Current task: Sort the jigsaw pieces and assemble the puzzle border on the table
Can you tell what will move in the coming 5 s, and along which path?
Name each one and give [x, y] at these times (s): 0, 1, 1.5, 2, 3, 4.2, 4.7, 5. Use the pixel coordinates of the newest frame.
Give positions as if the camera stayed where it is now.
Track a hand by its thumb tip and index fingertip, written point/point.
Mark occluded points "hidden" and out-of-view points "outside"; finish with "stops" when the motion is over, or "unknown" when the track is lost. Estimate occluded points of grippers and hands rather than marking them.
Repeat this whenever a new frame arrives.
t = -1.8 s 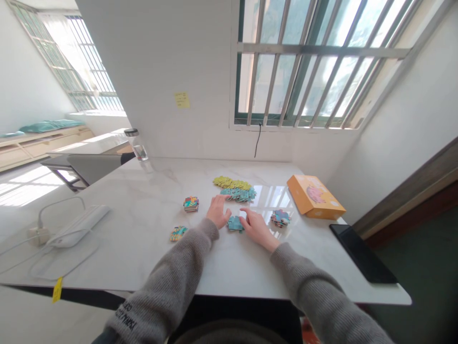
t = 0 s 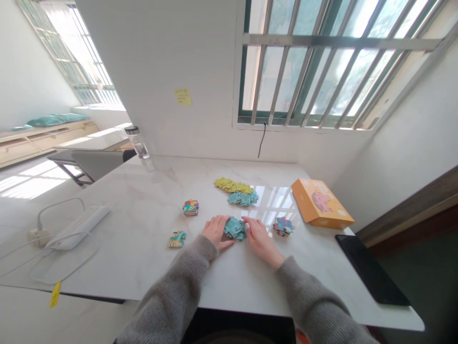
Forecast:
mint jigsaw piece with white and red edge: hidden hidden hidden [238, 232] [240, 228] [243, 238] [179, 236] [178, 238]
left hand: [230, 241]/[231, 219] [233, 248]/[240, 224] [231, 236]/[234, 224] [232, 225]/[229, 224] [242, 238]/[236, 226] [238, 242]/[243, 239] [170, 244]/[172, 240] [169, 245]/[170, 242]
right hand: [249, 229]/[241, 219] [250, 230]/[242, 222] [239, 238]/[235, 225] [241, 225]/[239, 220] [247, 225]/[243, 217] [248, 226]/[247, 211] stops

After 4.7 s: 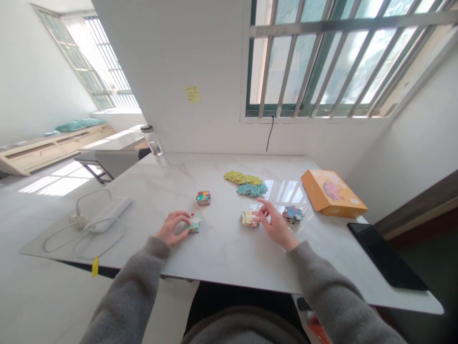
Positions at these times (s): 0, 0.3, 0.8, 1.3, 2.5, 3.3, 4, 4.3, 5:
cream and red jigsaw piece: [249, 217] [249, 217] [247, 218] [249, 220] [242, 208] [204, 196] stops
left hand: [187, 229]/[188, 226] [185, 230]/[187, 228] [190, 224]/[193, 220] [247, 225]/[249, 219] [235, 213]/[236, 206] [199, 200]/[200, 196] [249, 224]/[251, 217] [250, 224]/[250, 218] [249, 229]/[253, 224]
right hand: [260, 213]/[257, 201] [262, 212]/[258, 200] [255, 221]/[250, 220] [258, 221]/[251, 217] [265, 208]/[263, 196] [259, 215]/[254, 203] [260, 216]/[254, 215] [258, 217]/[254, 212] [260, 213]/[257, 199]

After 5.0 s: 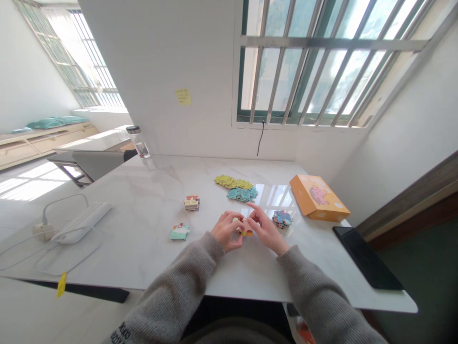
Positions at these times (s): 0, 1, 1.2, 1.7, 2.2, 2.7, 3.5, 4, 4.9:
yellow and pink jigsaw piece: [244, 229] [193, 200] stops
yellow and brown checkered jigsaw piece: hidden [239, 225] [240, 223] [239, 226] [181, 229] stops
left hand: [239, 235]/[243, 230] [192, 204]/[194, 204] [226, 226]/[228, 220] [235, 233]/[240, 226] [176, 237]/[180, 229] [172, 241]/[177, 232] [238, 228]/[238, 220] [238, 234]/[245, 227] [231, 229]/[234, 223]
right hand: [249, 219]/[247, 205] [247, 221]/[242, 220] [247, 222]/[243, 220] [249, 220]/[245, 213] [248, 221]/[244, 212] [248, 222]/[246, 209] [249, 219]/[246, 208] [247, 221]/[245, 217] [246, 225]/[245, 209]

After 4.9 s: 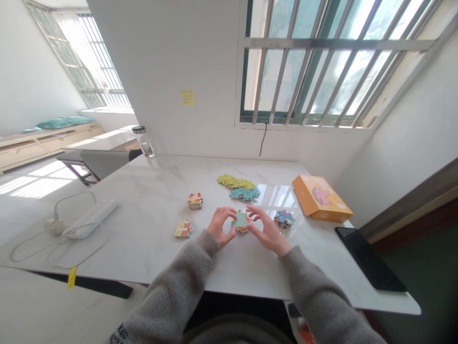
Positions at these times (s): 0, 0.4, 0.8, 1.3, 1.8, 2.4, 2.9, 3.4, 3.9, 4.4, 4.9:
mint green jigsaw piece: [241, 219] [197, 195] [196, 198] [192, 190] [197, 202] [195, 198] stops
pink and white jigsaw piece: hidden [241, 223] [241, 223] [241, 223] [241, 223] [244, 223] [254, 215] [283, 217] [286, 216] [286, 216] hidden
orange and red jigsaw piece: hidden hidden hidden hidden hidden hidden [243, 222] [244, 222] [245, 221] [251, 221] [284, 216]
left hand: [233, 228]/[236, 222] [190, 202]/[192, 197] [189, 203]/[191, 199] [187, 197]/[186, 194] [203, 205]/[204, 203] [242, 230]/[243, 224] [238, 227]/[240, 212] [240, 231]/[240, 222] [238, 227]/[239, 223] [239, 222]/[242, 217] [240, 233]/[241, 223]
right hand: [248, 224]/[247, 208] [250, 220]/[247, 209] [250, 220]/[246, 209] [250, 221]/[247, 209] [252, 219]/[248, 208] [252, 219]/[247, 210] [257, 223]/[254, 212] [288, 221]/[288, 219] [256, 232]/[251, 222] [256, 228]/[258, 217] [286, 218]/[290, 218]

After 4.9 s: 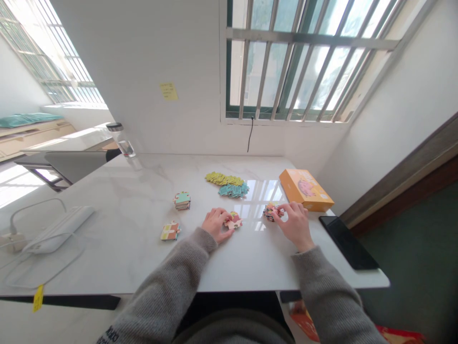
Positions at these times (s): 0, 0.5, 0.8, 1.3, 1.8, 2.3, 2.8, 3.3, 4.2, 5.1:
red and cream jigsaw piece: [233, 220] [233, 220] [232, 220] [239, 215] [233, 221] [258, 209] [272, 209] [274, 209] [274, 209] hidden
yellow-green jigsaw piece: hidden hidden hidden hidden hidden [233, 220] [233, 220] [236, 214] [237, 220] [271, 209]
left hand: [230, 230]/[231, 220] [229, 227]/[231, 219] [228, 228]/[230, 220] [231, 217]/[229, 211] [232, 217]/[228, 209] [226, 216]/[227, 210] [229, 228]/[229, 218] [235, 225]/[231, 213] [232, 228]/[236, 223] [227, 228]/[229, 219]
right hand: [274, 212]/[278, 212] [248, 229]/[242, 222] [238, 228]/[235, 224] [241, 225]/[243, 219] [242, 232]/[236, 228] [262, 214]/[260, 206] [277, 213]/[276, 211] [248, 223]/[246, 212] [247, 228]/[242, 216] [273, 214]/[271, 208]

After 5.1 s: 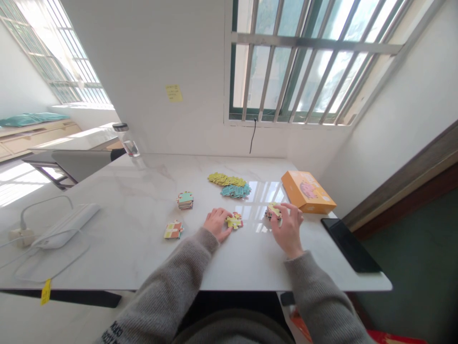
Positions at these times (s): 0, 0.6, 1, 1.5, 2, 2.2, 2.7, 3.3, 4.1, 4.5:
yellow-green and white jigsaw piece: [234, 221] [235, 223] [239, 222] [274, 210] stops
green and brown jigsaw piece: hidden hidden hidden [236, 220] [240, 224] [242, 224] [241, 223] [243, 220] [196, 194] [185, 197]
left hand: [230, 228]/[231, 219] [230, 231]/[233, 221] [228, 226]/[235, 217] [231, 228]/[231, 220] [235, 233]/[236, 223] [236, 231]/[237, 223] [238, 223]/[235, 214] [240, 230]/[242, 216] [192, 204]/[195, 199] [181, 202]/[185, 197]
right hand: [275, 215]/[273, 209] [248, 233]/[242, 221] [249, 229]/[249, 221] [275, 215]/[278, 213] [247, 235]/[241, 222] [247, 232]/[245, 223] [249, 230]/[246, 218] [249, 220]/[250, 223] [251, 223]/[252, 208] [250, 226]/[249, 210]

